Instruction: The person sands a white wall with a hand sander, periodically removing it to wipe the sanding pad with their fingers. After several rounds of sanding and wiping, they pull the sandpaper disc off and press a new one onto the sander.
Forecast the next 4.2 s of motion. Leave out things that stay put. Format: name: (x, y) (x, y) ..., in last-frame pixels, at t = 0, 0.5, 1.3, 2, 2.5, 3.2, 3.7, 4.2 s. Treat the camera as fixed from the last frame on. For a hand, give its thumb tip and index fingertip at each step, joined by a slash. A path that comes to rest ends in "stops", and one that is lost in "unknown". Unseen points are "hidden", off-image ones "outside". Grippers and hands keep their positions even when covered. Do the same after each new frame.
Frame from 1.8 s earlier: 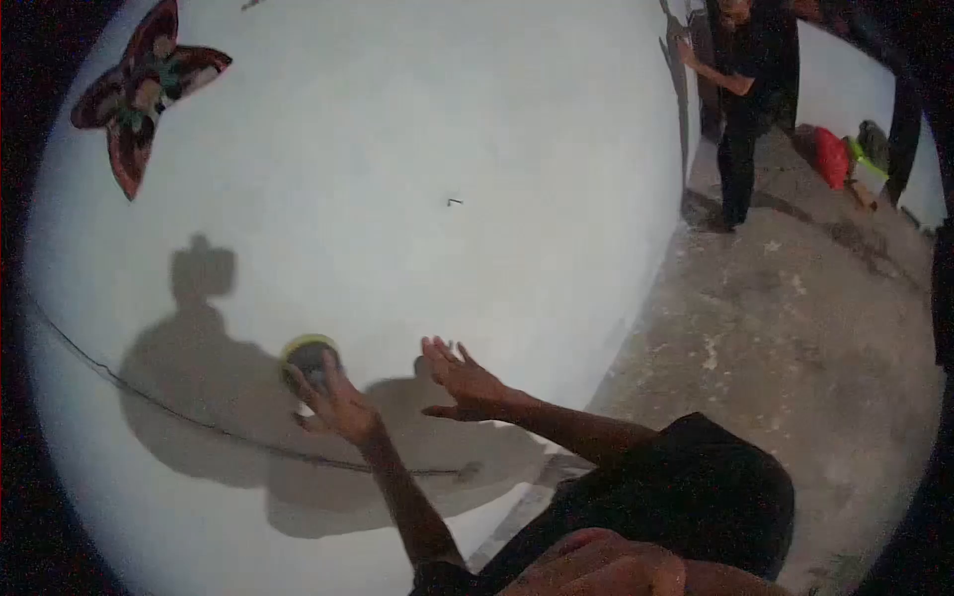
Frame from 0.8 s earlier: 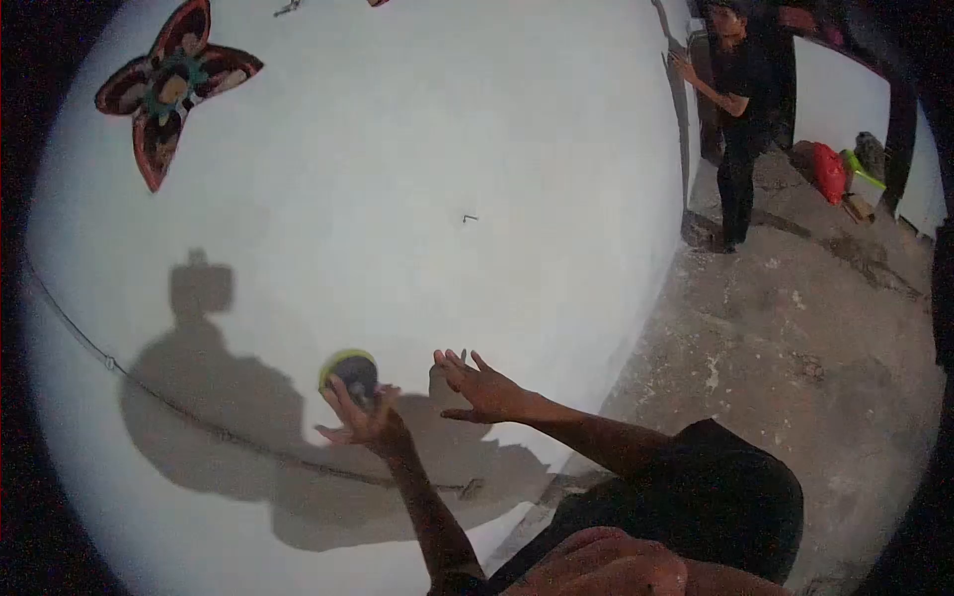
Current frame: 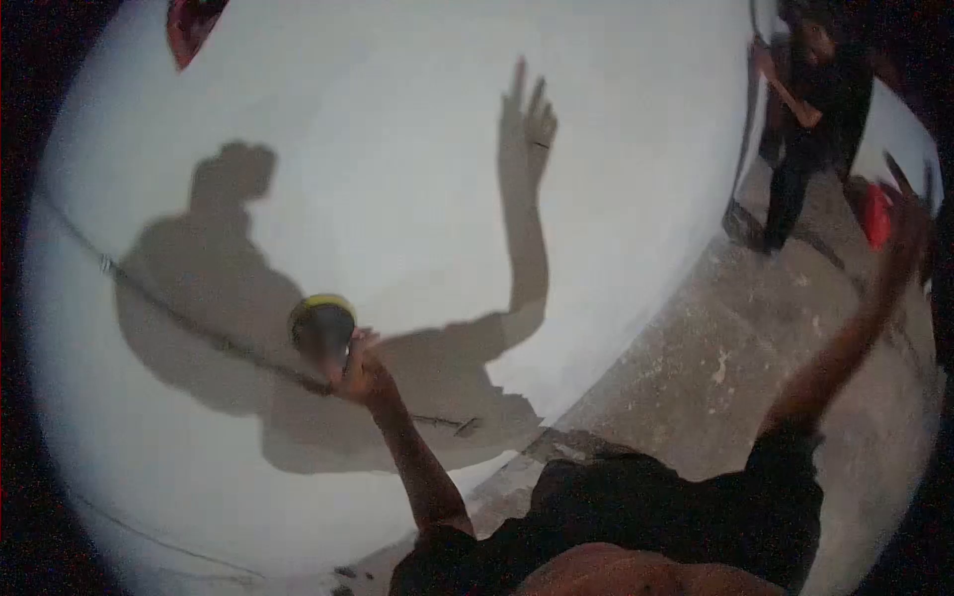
round black and yellow hand sander: (322, 325) (356, 269) (264, 299) (298, 346) (308, 335) (348, 283) (384, 342) (368, 338)
left hand: (353, 342)/(359, 335) (390, 290)/(396, 287) (315, 321)/(305, 312) (339, 345)/(326, 348) (372, 345)/(378, 335) (377, 305)/(389, 301) (406, 350)/(373, 343) (388, 347)/(375, 337)
right hand: (875, 193)/(876, 169) (697, 276)/(705, 250) (589, 320)/(602, 279) (760, 260)/(791, 235) (760, 263)/(793, 239) (614, 311)/(637, 262) (644, 302)/(669, 260) (800, 297)/(813, 261)

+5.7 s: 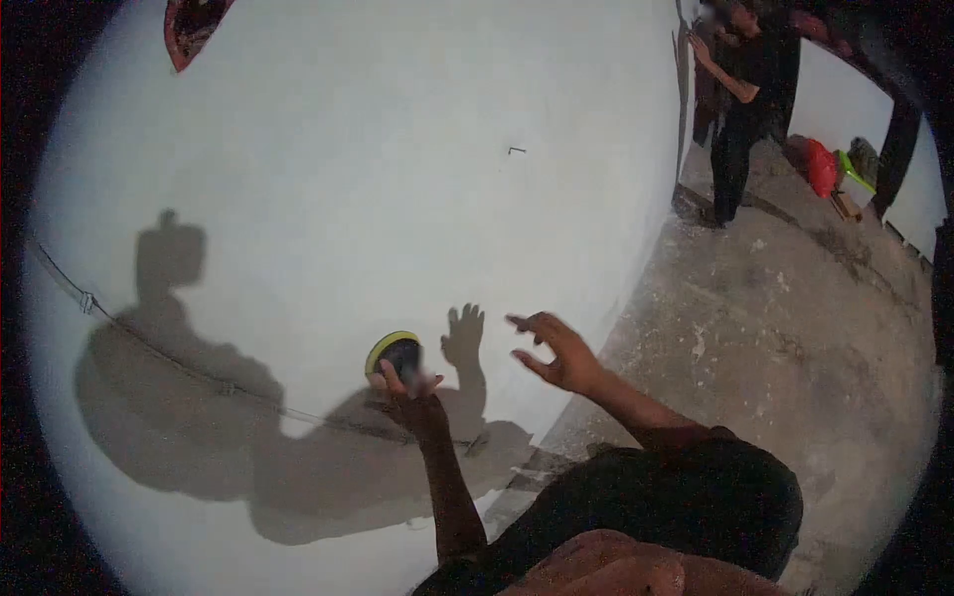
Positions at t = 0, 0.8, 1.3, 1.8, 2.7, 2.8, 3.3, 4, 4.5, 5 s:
round black and yellow hand sander: (394, 359) (399, 358) (420, 299) (426, 283) (476, 174) (484, 162) (482, 143) (580, 301) (574, 330) (582, 331)
left hand: (427, 372)/(392, 366) (429, 397)/(422, 381) (438, 409)/(421, 384) (436, 403)/(408, 378) (443, 420)/(411, 395) (447, 419)/(416, 394) (451, 422)/(424, 397) (418, 376)/(455, 329) (418, 362)/(456, 315) (423, 363)/(464, 314)
right hand: (517, 359)/(510, 318) (424, 390)/(407, 363) (426, 324)/(438, 298) (429, 300)/(449, 279) (488, 179)/(497, 167) (492, 164)/(505, 156) (493, 138)/(506, 133) (589, 312)/(567, 307) (595, 331)/(566, 323) (598, 332)/(565, 326)

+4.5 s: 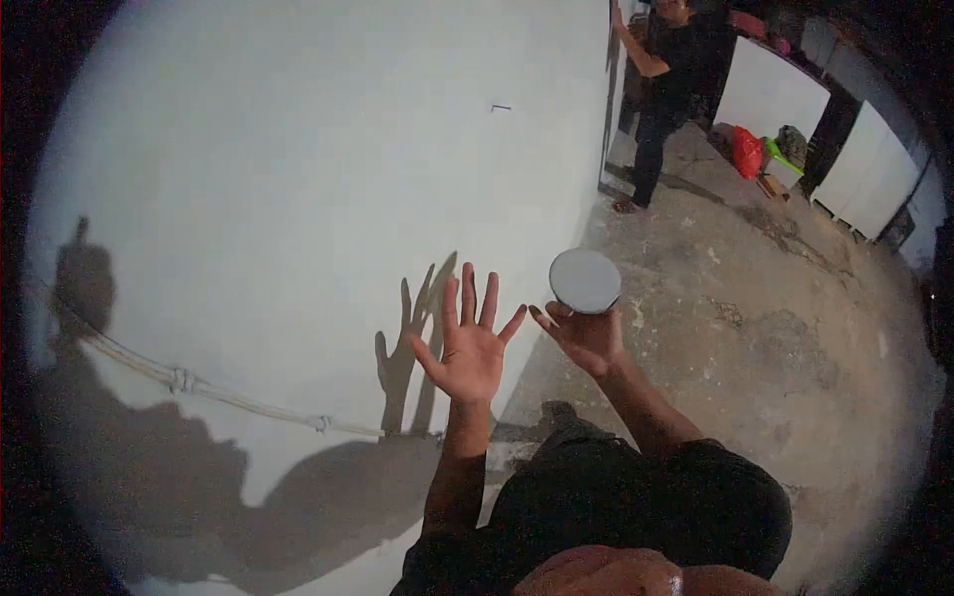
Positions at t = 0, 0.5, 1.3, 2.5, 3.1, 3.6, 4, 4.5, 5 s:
round black and yellow hand sander: (584, 282) (596, 281) (526, 270) (495, 263) (420, 269) (440, 182) (445, 115) (473, 96) (488, 68)
left hand: (405, 338)/(450, 273) (415, 336)/(461, 270) (436, 316)/(477, 280) (431, 397)/(398, 368) (418, 417)/(406, 399) (402, 416)/(392, 397) (403, 415)/(396, 398) (405, 414)/(395, 401) (416, 405)/(387, 388)
right hand: (607, 281)/(575, 274) (614, 279)/(576, 277) (545, 262)/(494, 261) (509, 274)/(508, 248) (438, 290)/(427, 266) (455, 201)/(454, 173) (461, 125)/(466, 108) (481, 96)/(489, 88) (491, 63)/(501, 61)

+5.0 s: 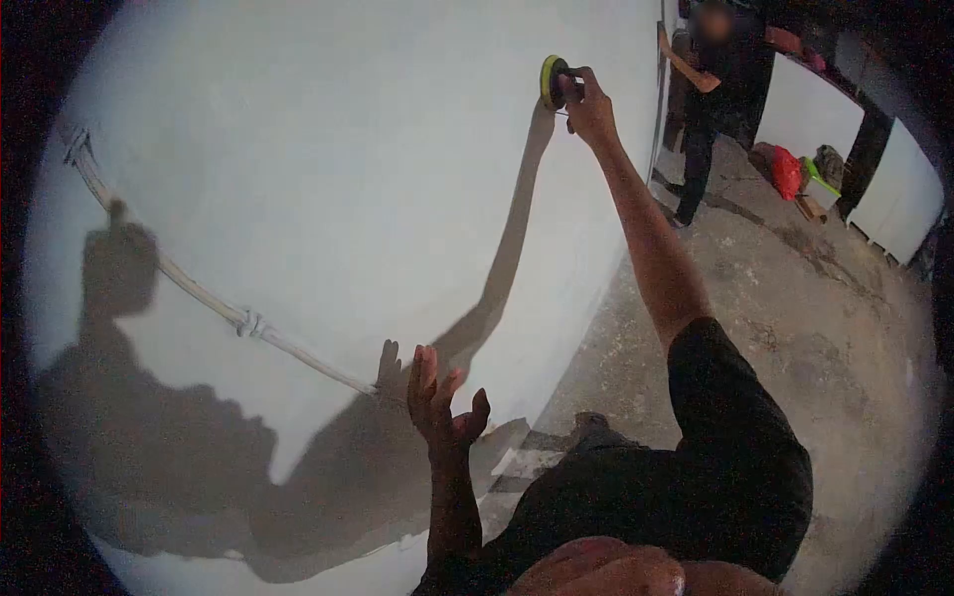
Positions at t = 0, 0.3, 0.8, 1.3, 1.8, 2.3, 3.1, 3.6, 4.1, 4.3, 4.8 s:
round black and yellow hand sander: (555, 83) (556, 87) (540, 92) (555, 74) (519, 97) (532, 72) (541, 81) (528, 96) (541, 76) (584, 63) (565, 120)
left hand: (481, 384)/(456, 364) (505, 366)/(462, 333) (505, 367)/(451, 336) (515, 367)/(460, 337) (503, 372)/(445, 338) (504, 369)/(450, 336) (488, 387)/(439, 352) (484, 389)/(437, 355) (490, 387)/(446, 350) (484, 382)/(436, 347) (481, 387)/(432, 350)
right hand: (559, 79)/(566, 78) (563, 84)/(570, 80) (550, 85)/(560, 83) (561, 66)/(572, 75) (526, 97)/(543, 94) (536, 68)/(551, 73) (545, 77)/(557, 83) (534, 93)/(547, 85) (549, 72)/(557, 72) (593, 64)/(598, 61) (575, 122)/(580, 115)

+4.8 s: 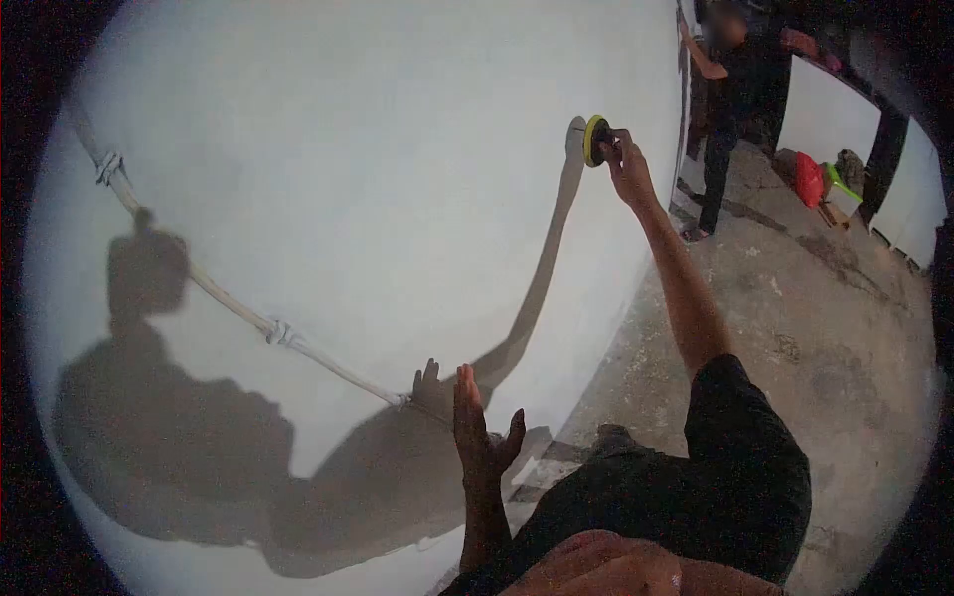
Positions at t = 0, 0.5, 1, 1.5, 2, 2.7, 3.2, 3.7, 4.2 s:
round black and yellow hand sander: (596, 140) (589, 142) (578, 182) (570, 159) (561, 171) (557, 148) (558, 40) (538, 39) (579, 74)
left hand: (517, 408)/(473, 376) (523, 407)/(481, 377) (529, 409)/(489, 374) (524, 419)/(487, 389) (536, 410)/(500, 370) (523, 423)/(480, 390) (491, 427)/(459, 403) (500, 413)/(473, 389) (502, 417)/(476, 392)
right hand: (607, 143)/(610, 135) (601, 148)/(606, 137) (586, 186)/(591, 178) (578, 159)/(582, 155) (566, 170)/(576, 169) (563, 152)/(572, 136) (569, 19)/(566, 17) (544, 37)/(553, 27) (581, 70)/(593, 70)

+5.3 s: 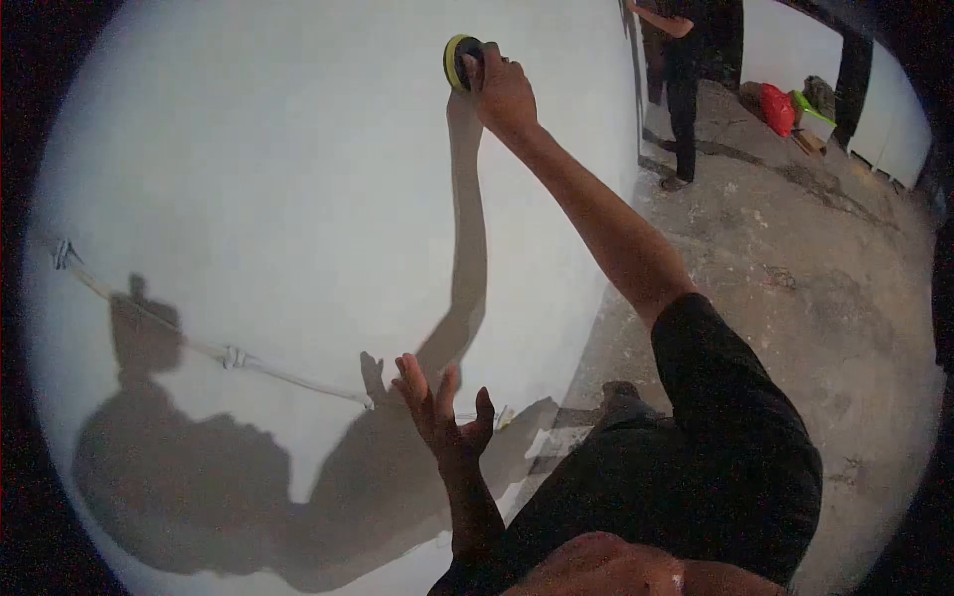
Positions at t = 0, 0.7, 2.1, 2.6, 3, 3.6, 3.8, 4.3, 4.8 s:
round black and yellow hand sander: (465, 64) (492, 39) (499, 36) (485, 43) (508, 31) (477, 41) (463, 45) (451, 30) (478, 231)
left hand: (482, 390)/(451, 367) (495, 379)/(461, 350) (502, 391)/(465, 362) (519, 374)/(478, 341) (526, 355)/(488, 318) (525, 348)/(493, 311) (534, 359)/(500, 320) (531, 361)/(497, 321) (532, 385)/(480, 348)
right hand: (462, 73)/(482, 59) (491, 35)/(507, 34) (500, 41)/(518, 31) (489, 44)/(508, 40) (507, 29)/(524, 29) (478, 44)/(495, 40) (465, 47)/(484, 40) (451, 30)/(467, 16) (480, 251)/(486, 211)

